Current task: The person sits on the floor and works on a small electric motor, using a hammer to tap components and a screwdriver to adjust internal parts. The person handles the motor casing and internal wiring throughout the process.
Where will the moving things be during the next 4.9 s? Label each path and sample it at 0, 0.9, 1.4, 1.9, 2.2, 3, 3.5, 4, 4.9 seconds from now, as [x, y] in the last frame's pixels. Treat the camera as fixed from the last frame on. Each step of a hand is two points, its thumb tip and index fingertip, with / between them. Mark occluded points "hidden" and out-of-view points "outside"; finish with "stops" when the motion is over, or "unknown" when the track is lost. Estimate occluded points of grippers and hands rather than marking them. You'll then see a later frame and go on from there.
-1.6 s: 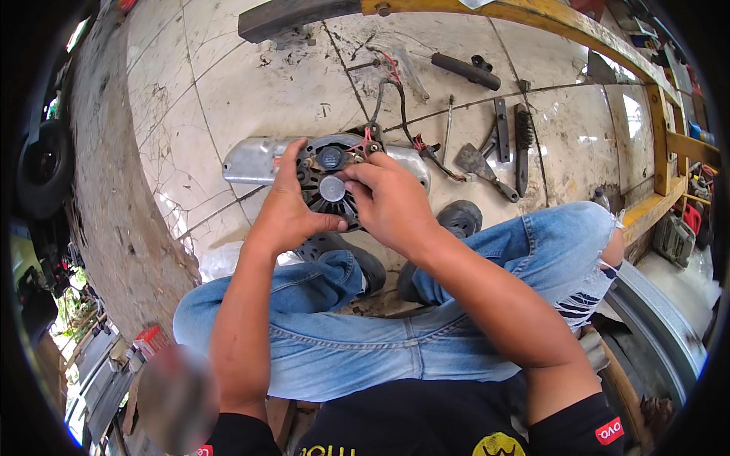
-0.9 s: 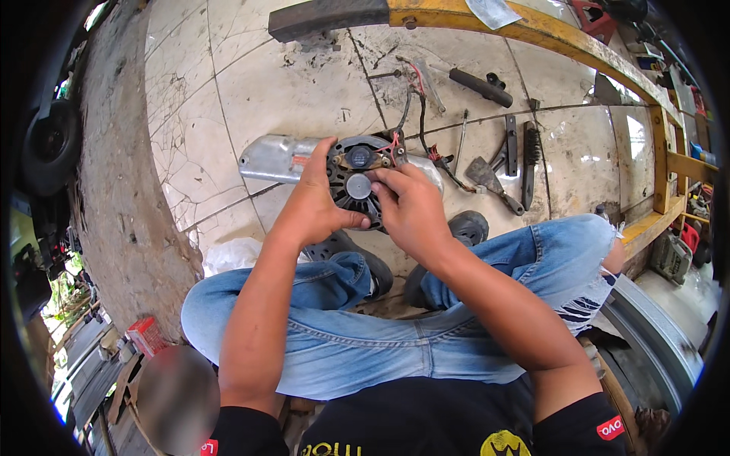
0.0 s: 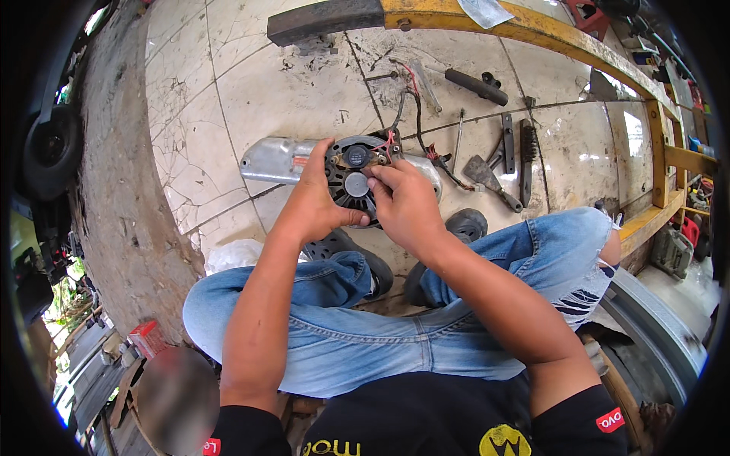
small brown sandpaper piece: hidden [370, 179] [371, 183] [393, 167] [380, 171] [364, 180] hidden hidden [372, 186]
left hand: [369, 223]/[332, 141] [366, 224]/[326, 143] [366, 225]/[326, 143] [359, 223]/[317, 143] [357, 224]/[310, 147] [363, 224]/[322, 145] stops
right hand: [373, 182]/[368, 173] [372, 189]/[368, 179] [372, 194]/[369, 184] [399, 178]/[394, 170] [387, 182]/[380, 173] [372, 188]/[364, 178] [370, 181]/[365, 172] [369, 183]/[364, 175] [376, 195]/[371, 191]

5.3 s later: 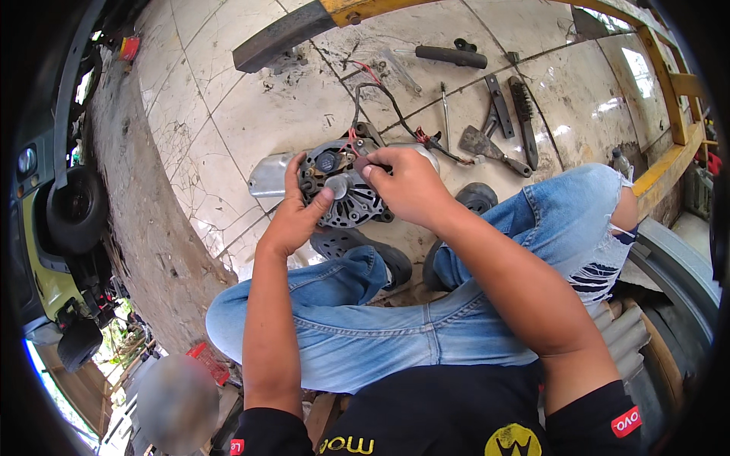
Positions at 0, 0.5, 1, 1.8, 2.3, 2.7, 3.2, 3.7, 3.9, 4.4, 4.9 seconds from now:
small brown sandpaper piece: [362, 164] [348, 177] [353, 181] [356, 184] [356, 185] [356, 186] [356, 188] [388, 128] [391, 130] [361, 177] hidden
left hand: [336, 192]/[304, 157] [337, 193]/[300, 156] [343, 192]/[305, 156] [347, 195]/[308, 156] [347, 196]/[310, 158] [349, 196]/[312, 158] [342, 197]/[306, 162] [341, 201]/[303, 160] [341, 203]/[303, 163] [344, 206]/[304, 164] [348, 210]/[309, 167]
right hand: [368, 170]/[368, 162] [357, 179]/[352, 174] [362, 185]/[353, 180] [362, 190]/[355, 182] [361, 189]/[354, 183] [359, 187]/[352, 178] [367, 191]/[361, 182] [394, 132]/[391, 132] [398, 134]/[397, 139] [375, 182]/[370, 172] [363, 198]/[351, 184]

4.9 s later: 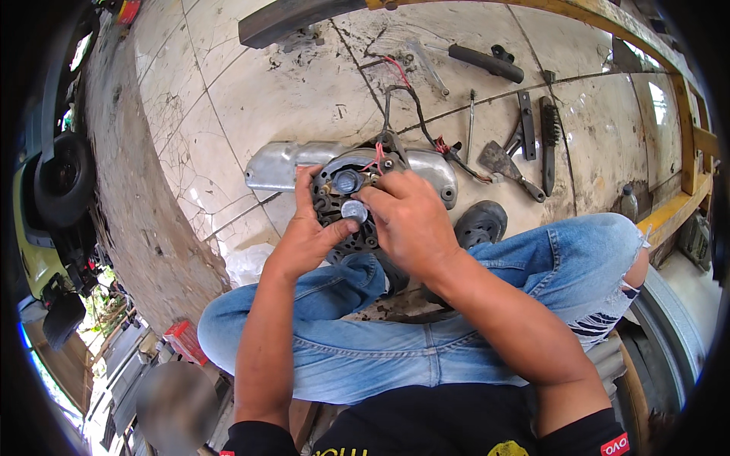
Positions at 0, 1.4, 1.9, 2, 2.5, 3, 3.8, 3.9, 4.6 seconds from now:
wide-blade metal scraper: [505, 166] [497, 162] [446, 133] [422, 198] [378, 193] [371, 197] stops
left hand: [357, 224]/[316, 167] [360, 222]/[325, 150] [343, 189]/[322, 148] [337, 165]/[322, 142] [343, 159]/[323, 149] [337, 157]/[317, 151] [339, 165]/[319, 158] stops
right hand: [377, 215]/[365, 199] [511, 165]/[515, 162] [446, 159]/[438, 119] [428, 217]/[424, 190] [401, 222]/[403, 210] [398, 224]/[398, 212] [395, 231]/[398, 220] [395, 231]/[399, 219] [387, 222]/[397, 212]

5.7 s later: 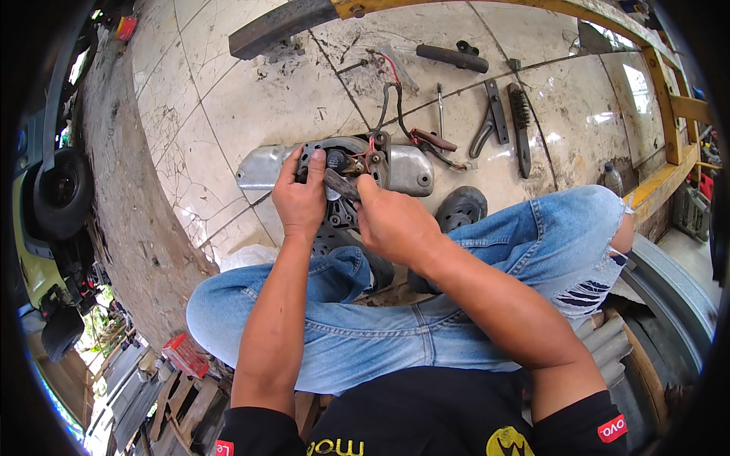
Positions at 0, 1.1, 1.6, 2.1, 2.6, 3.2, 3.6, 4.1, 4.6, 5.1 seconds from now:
wide-blade metal scraper: [342, 186] [349, 172] [350, 177] [345, 191] [365, 169] [345, 171] [343, 171] [333, 186] [344, 172] [344, 168]
right hand: [363, 206]/[371, 193] [370, 199]/[376, 187] [369, 208]/[376, 198] [358, 212]/[367, 201] [369, 189]/[377, 173] [368, 194]/[357, 159] [362, 192]/[356, 163] [359, 202]/[348, 174] [363, 195]/[353, 164] [366, 192]/[353, 160]

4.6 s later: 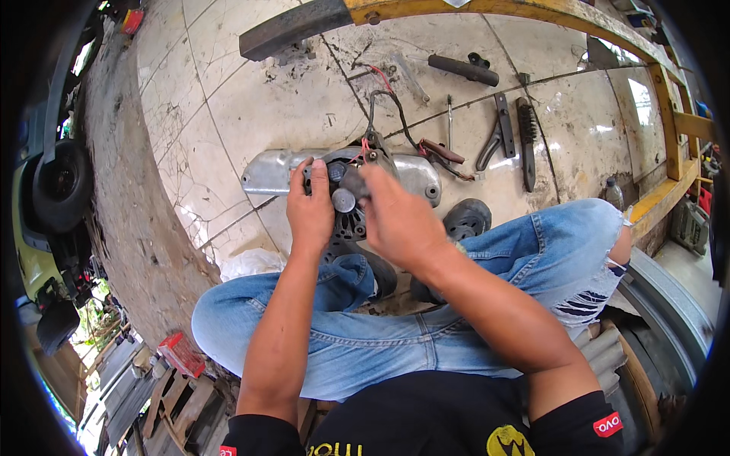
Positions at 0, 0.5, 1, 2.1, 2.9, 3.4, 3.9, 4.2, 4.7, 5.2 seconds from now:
wide-blade metal scraper: [356, 182] [356, 178] [351, 181] [347, 178] [348, 177] [392, 178] [352, 200] [369, 195] stops
right hand: [374, 206]/[365, 175] [377, 203]/[366, 170] [375, 201]/[362, 172] [379, 198]/[364, 180] [378, 199]/[370, 184] [397, 197]/[406, 182] [378, 226]/[376, 211] [394, 218]/[390, 202] [385, 215]/[384, 200] [394, 219]/[389, 202]

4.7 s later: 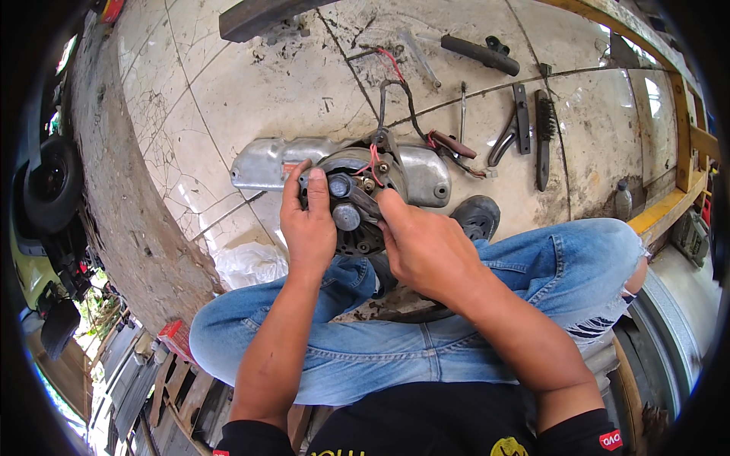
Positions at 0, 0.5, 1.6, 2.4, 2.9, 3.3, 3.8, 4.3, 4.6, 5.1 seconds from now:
round metal motor (alternator) with wires: [354, 202] [353, 198] [354, 192] [365, 189] stops
wide-blade metal scraper: [365, 202] [369, 205] [404, 172] [377, 185] [379, 183] [381, 184] [385, 189] stops
left hand: [316, 171]/[313, 163] [313, 169]/[309, 163] [308, 160]/[307, 155] [329, 152]/[314, 148] stops
right hand: [392, 229]/[391, 211] [401, 232]/[397, 215] [414, 202]/[418, 156] [405, 212]/[375, 158] [405, 205]/[377, 152] [406, 206]/[379, 151] [403, 209]/[384, 149] stops

